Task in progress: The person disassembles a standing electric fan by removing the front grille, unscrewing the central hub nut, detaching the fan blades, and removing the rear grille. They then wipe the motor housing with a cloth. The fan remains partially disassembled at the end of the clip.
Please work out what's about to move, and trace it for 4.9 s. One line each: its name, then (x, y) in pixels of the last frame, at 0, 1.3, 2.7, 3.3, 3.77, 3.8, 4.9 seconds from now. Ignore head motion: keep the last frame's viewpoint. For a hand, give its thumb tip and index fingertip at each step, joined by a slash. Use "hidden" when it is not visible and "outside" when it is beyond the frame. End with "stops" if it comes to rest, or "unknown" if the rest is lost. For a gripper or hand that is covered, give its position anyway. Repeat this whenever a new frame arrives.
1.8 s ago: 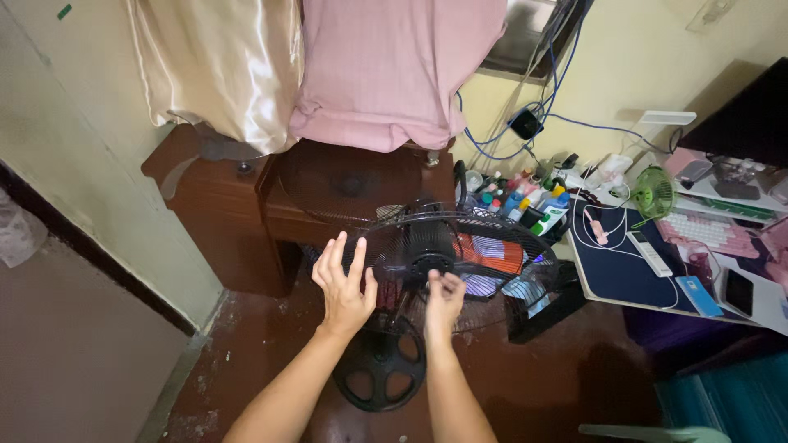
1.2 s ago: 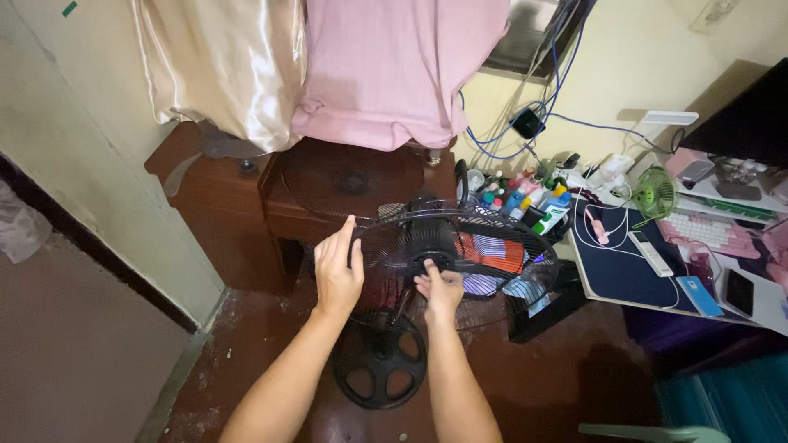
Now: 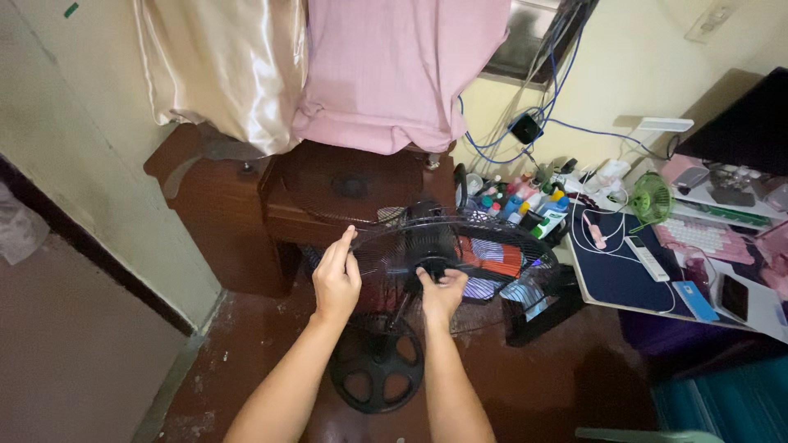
right hand: (420, 268)/(447, 269) (418, 274)/(443, 268) (445, 268)/(436, 280) (436, 273)/(451, 278) (445, 271)/(437, 278) (444, 271)/(436, 277) (430, 268)/(443, 275)

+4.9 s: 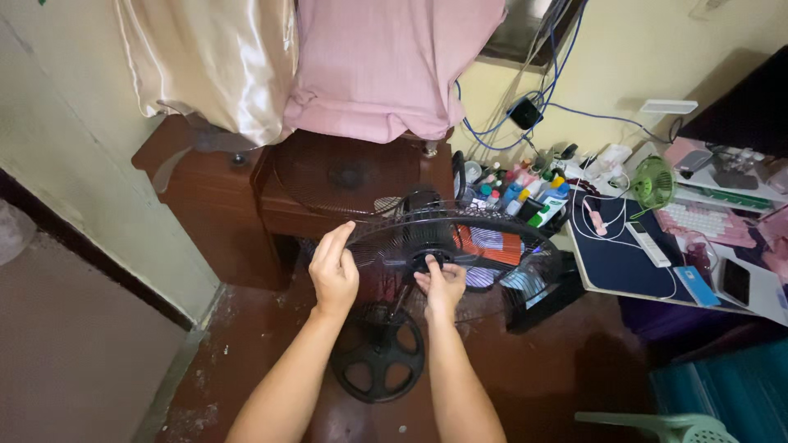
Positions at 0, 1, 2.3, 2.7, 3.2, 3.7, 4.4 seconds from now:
left hand: (341, 247)/(349, 223) (369, 246)/(354, 226) (355, 245)/(350, 228) stops
right hand: (431, 258)/(444, 265) (448, 259)/(439, 269) (445, 260)/(436, 269) (425, 264)/(442, 261) (448, 262)/(436, 270) (435, 257)/(450, 262) (422, 260)/(446, 259)

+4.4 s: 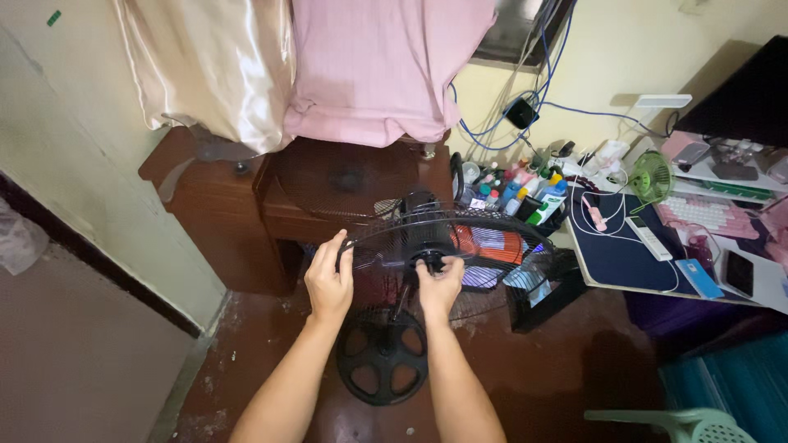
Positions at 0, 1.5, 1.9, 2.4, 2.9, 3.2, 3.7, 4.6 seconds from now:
black wire rear fan grille: (441, 265) (440, 264) (440, 264) (439, 260) (441, 265) (440, 263) (438, 262) (424, 258)
black plastic grille lock nut: (430, 261) (428, 262) (429, 261) (431, 262) (437, 290) (440, 309) (428, 331) (292, 339)
left hand: (348, 248)/(343, 231) (344, 248)/(340, 235) (345, 248)/(341, 235) (343, 247)/(340, 234) (346, 247)/(343, 235) (346, 246)/(341, 234) (352, 252)/(331, 228) (289, 337)/(282, 329)
right hand: (420, 261)/(444, 259) (447, 262)/(444, 270) (436, 260)/(441, 264) (430, 270)/(447, 269) (438, 287)/(438, 279) (442, 305)/(438, 295) (431, 325)/(424, 317) (301, 330)/(293, 324)

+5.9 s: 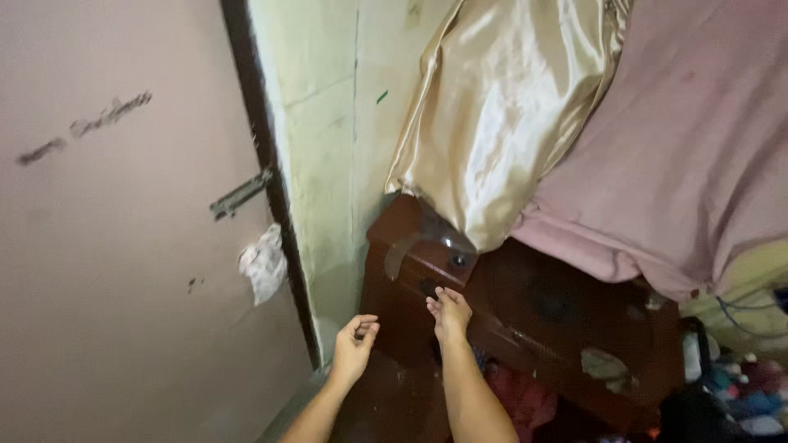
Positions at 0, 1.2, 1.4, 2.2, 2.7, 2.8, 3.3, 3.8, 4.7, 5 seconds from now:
black wire rear fan grille: outside outside outside outside outside outside outside outside (531, 438) (543, 376)
black plastic grille lock nut: (431, 289) (442, 250) stops
left hand: (376, 324)/(376, 318) (411, 300)/(411, 294) (415, 333)/(415, 326) outside outside outside outside outside outside/(418, 439) (457, 387)/(455, 380)
right hand: (439, 289)/(442, 287) (433, 290)/(433, 287) (438, 316)/(436, 314) outside outside outside outside outside outside outside

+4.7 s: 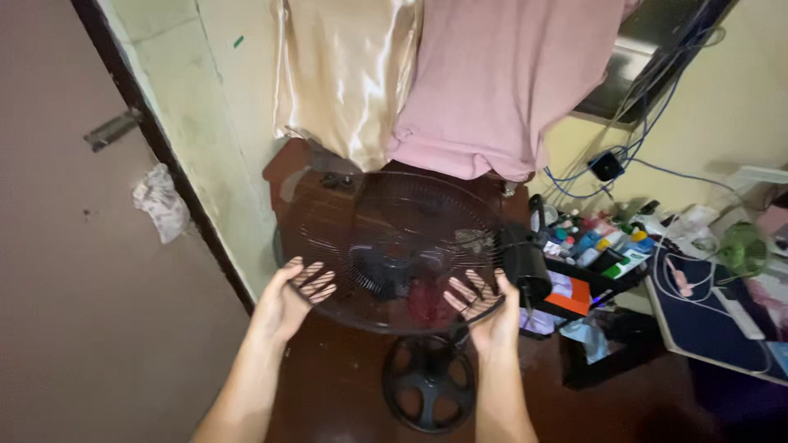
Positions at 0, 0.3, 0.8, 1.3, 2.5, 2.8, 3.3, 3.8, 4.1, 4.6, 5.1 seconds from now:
black wire rear fan grille: (394, 256) (401, 219) (428, 193) (436, 187) (434, 193) stops
beige wiping cloth: (474, 241) (474, 241) (474, 241) (474, 241) (474, 241) (474, 241) (474, 241) (474, 241) (472, 234) (463, 248) (432, 271)
left hand: (295, 266)/(302, 259) (326, 220)/(327, 222) (371, 183)/(378, 189) (385, 177)/(389, 186) (390, 197)/(381, 202) (390, 202)/(382, 203) (388, 208)/(383, 205) (390, 243)/(389, 243) (422, 242)/(420, 243) (427, 251)/(418, 243) (425, 280)/(428, 281)
right hand: (503, 278)/(489, 270) (505, 230)/(483, 225) (512, 196)/(496, 185) (509, 190)/(500, 183) (481, 226)/(486, 231) (483, 230)/(489, 236) (475, 248)/(476, 243) (475, 239)/(480, 237) (469, 243)/(478, 243) (452, 259)/(459, 255) (449, 256)/(447, 250)

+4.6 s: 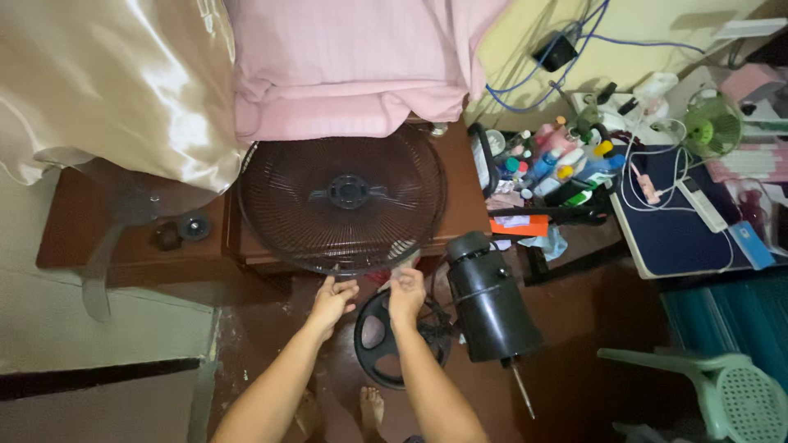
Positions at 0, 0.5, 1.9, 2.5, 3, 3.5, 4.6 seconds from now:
beige wiping cloth: (403, 258) (372, 329) (591, 432) (618, 363) (604, 407) outside outside
thin black flexible strip: (481, 290) (481, 290) (481, 290) (534, 317) (474, 442) outside (332, 265)
left hand: (356, 287)/(341, 268) (365, 327)/(370, 322) (453, 340)/(443, 302) (526, 340)/(532, 324) outside/(455, 440) outside (424, 278)/(415, 257)
right hand: (393, 277)/(400, 269) (389, 312)/(383, 307) (635, 425)/(613, 389) (668, 343)/(637, 319) (609, 359)/(583, 364) outside (438, 430)/(443, 429)

